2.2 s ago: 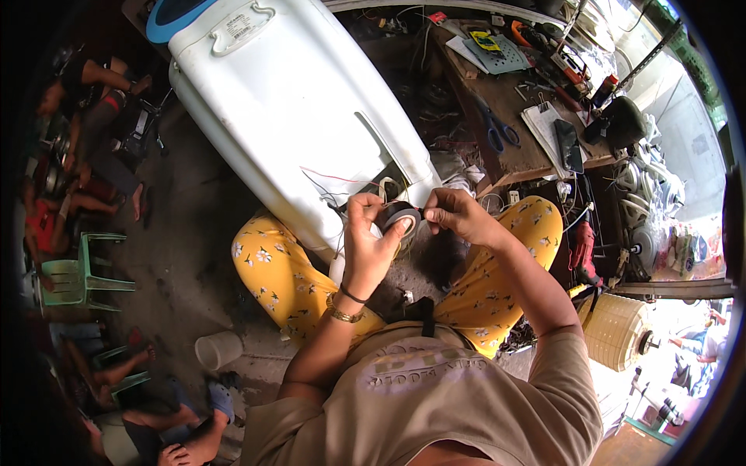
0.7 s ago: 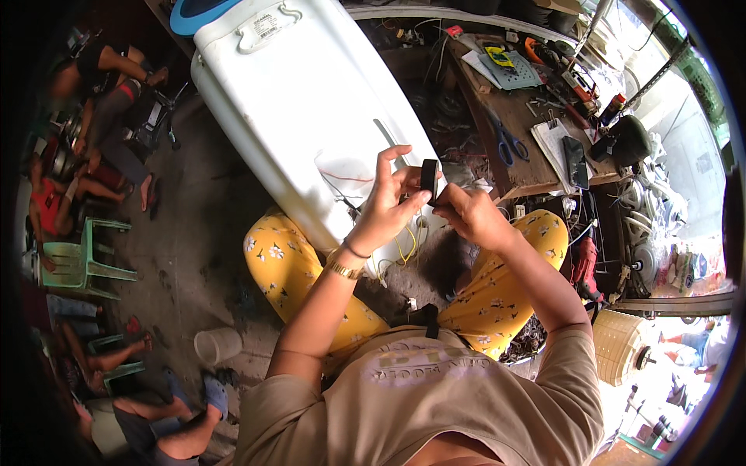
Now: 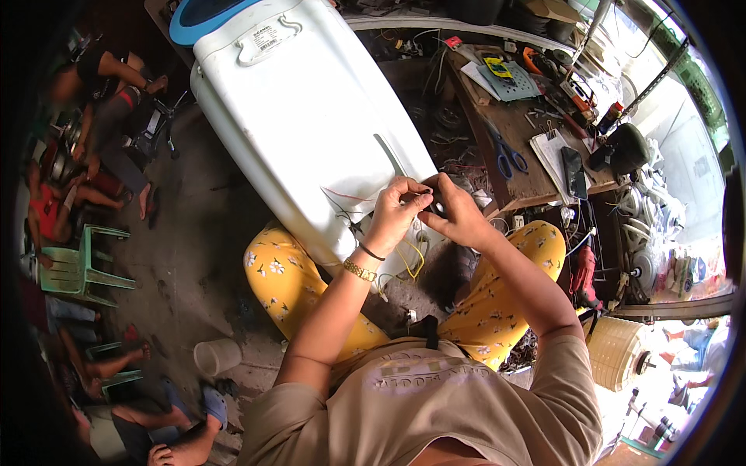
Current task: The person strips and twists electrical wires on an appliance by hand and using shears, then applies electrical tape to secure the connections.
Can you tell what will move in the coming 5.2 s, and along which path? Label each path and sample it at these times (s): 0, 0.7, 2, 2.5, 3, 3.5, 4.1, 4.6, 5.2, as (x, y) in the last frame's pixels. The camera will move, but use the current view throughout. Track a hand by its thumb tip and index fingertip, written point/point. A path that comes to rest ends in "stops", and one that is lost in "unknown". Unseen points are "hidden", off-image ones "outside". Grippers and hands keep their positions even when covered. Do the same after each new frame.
black electrical tape roll: (434, 196) (448, 233) (435, 209) (432, 204) (429, 200) (427, 196) (428, 181) (441, 156) (439, 164)
bundle of red and yellow wires: (410, 242) hidden (388, 229) (381, 225) (401, 213) (399, 221) (391, 259) (390, 261) (394, 212)
left hand: (429, 196)/(425, 194) (444, 169)/(430, 191) (399, 194)/(400, 189) (402, 204)/(398, 210) (409, 201)/(402, 196) (401, 190)/(398, 178) (414, 189)/(409, 183) (383, 289)/(385, 280) (374, 200)/(381, 203)
right hand: (420, 218)/(428, 187) (435, 264)/(437, 242) (411, 181)/(416, 198) (419, 212)/(415, 204) (416, 204)/(419, 195) (428, 193)/(428, 170) (426, 197)/(430, 169) (433, 168)/(439, 145) (412, 222)/(412, 194)

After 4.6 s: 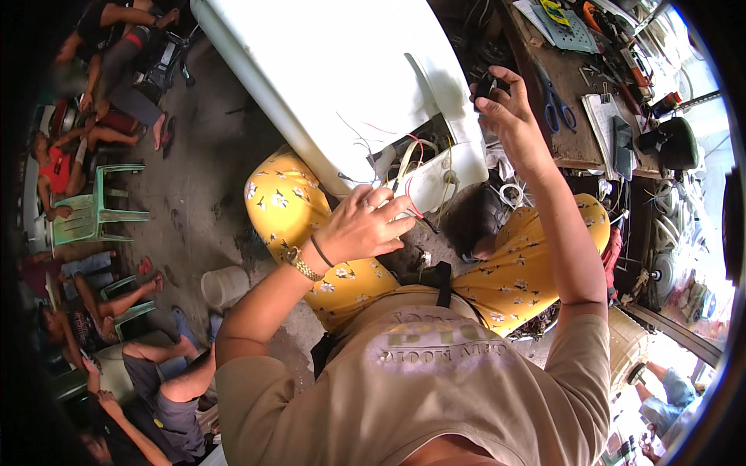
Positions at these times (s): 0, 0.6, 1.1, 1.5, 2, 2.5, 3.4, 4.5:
black electrical tape roll: (487, 90) (484, 98) (485, 86) (482, 90) (466, 93) (474, 89) (470, 91) (454, 120)
bundle of red and yellow wires: (410, 203) (423, 147) (442, 130) (444, 140) (440, 146) (435, 136) (448, 133) (442, 137)
left hand: (399, 233)/(402, 224) (399, 129)/(408, 134) (440, 131)/(441, 91) (444, 133)/(448, 143) (442, 134)/(441, 136) (436, 126)/(439, 131) (440, 127)/(436, 131) (435, 134)/(435, 127)
right hand: (475, 102)/(485, 77) (442, 162)/(447, 129) (454, 131)/(463, 119) (461, 122)/(464, 111) (461, 134)/(460, 127) (443, 124)/(446, 110) (446, 123)/(453, 117) (449, 126)/(452, 120)

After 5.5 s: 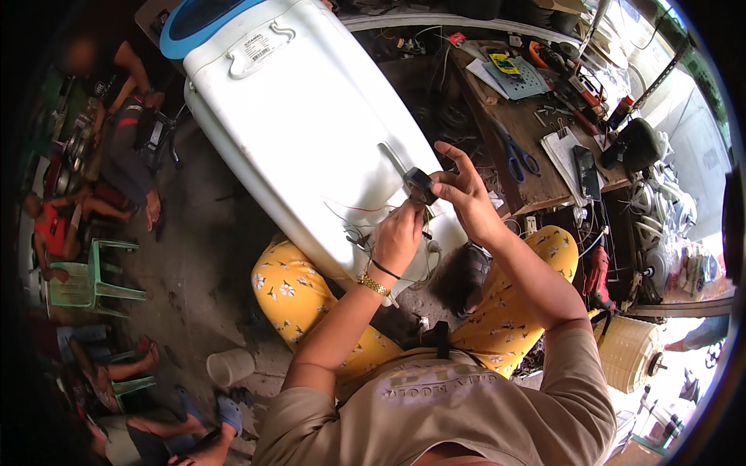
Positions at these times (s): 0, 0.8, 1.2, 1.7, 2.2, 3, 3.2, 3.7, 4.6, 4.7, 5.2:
black electrical tape roll: (421, 185) (437, 192) (419, 184) (433, 200) (426, 227) (433, 221) (434, 183) (439, 207) (434, 169) (431, 173) (438, 213)
bundle of red and yellow wires: (425, 217) (421, 226) (425, 221) (419, 229) (410, 221) (410, 225) (422, 226) (414, 225) (420, 220) (417, 216) (417, 226)
right hand: (432, 191)/(435, 151) (432, 211)/(429, 200) (435, 204)/(421, 167) (457, 208)/(447, 187) (459, 240)/(438, 216) (458, 226)/(445, 204) (456, 195)/(451, 163) (464, 222)/(451, 197) (447, 190)/(447, 153) (442, 199)/(446, 151) (434, 216)/(435, 204)

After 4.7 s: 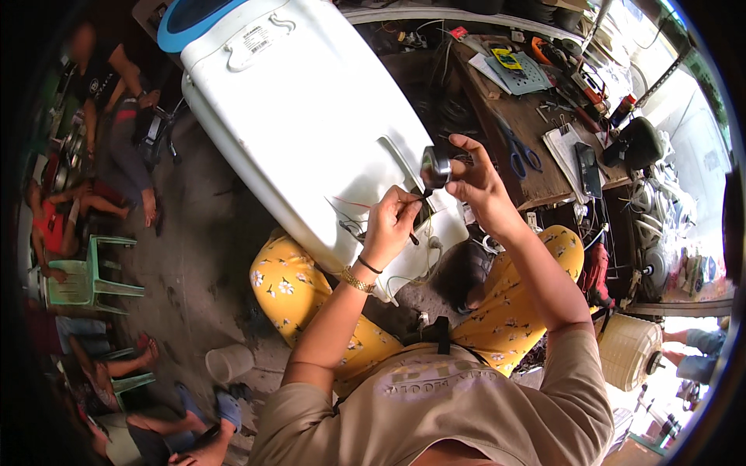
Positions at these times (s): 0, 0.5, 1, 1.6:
black electrical tape roll: (435, 168) (441, 208) (439, 210) (445, 238)
bundle of red and yellow wires: (420, 212) (420, 222) (424, 222) (415, 237)
left hand: (418, 201)/(414, 203) (419, 205)/(420, 209) (423, 213)/(420, 213) (432, 259)/(422, 243)
right hand: (446, 195)/(450, 145) (436, 212)/(438, 199) (428, 213)/(429, 202) (431, 219)/(427, 222)

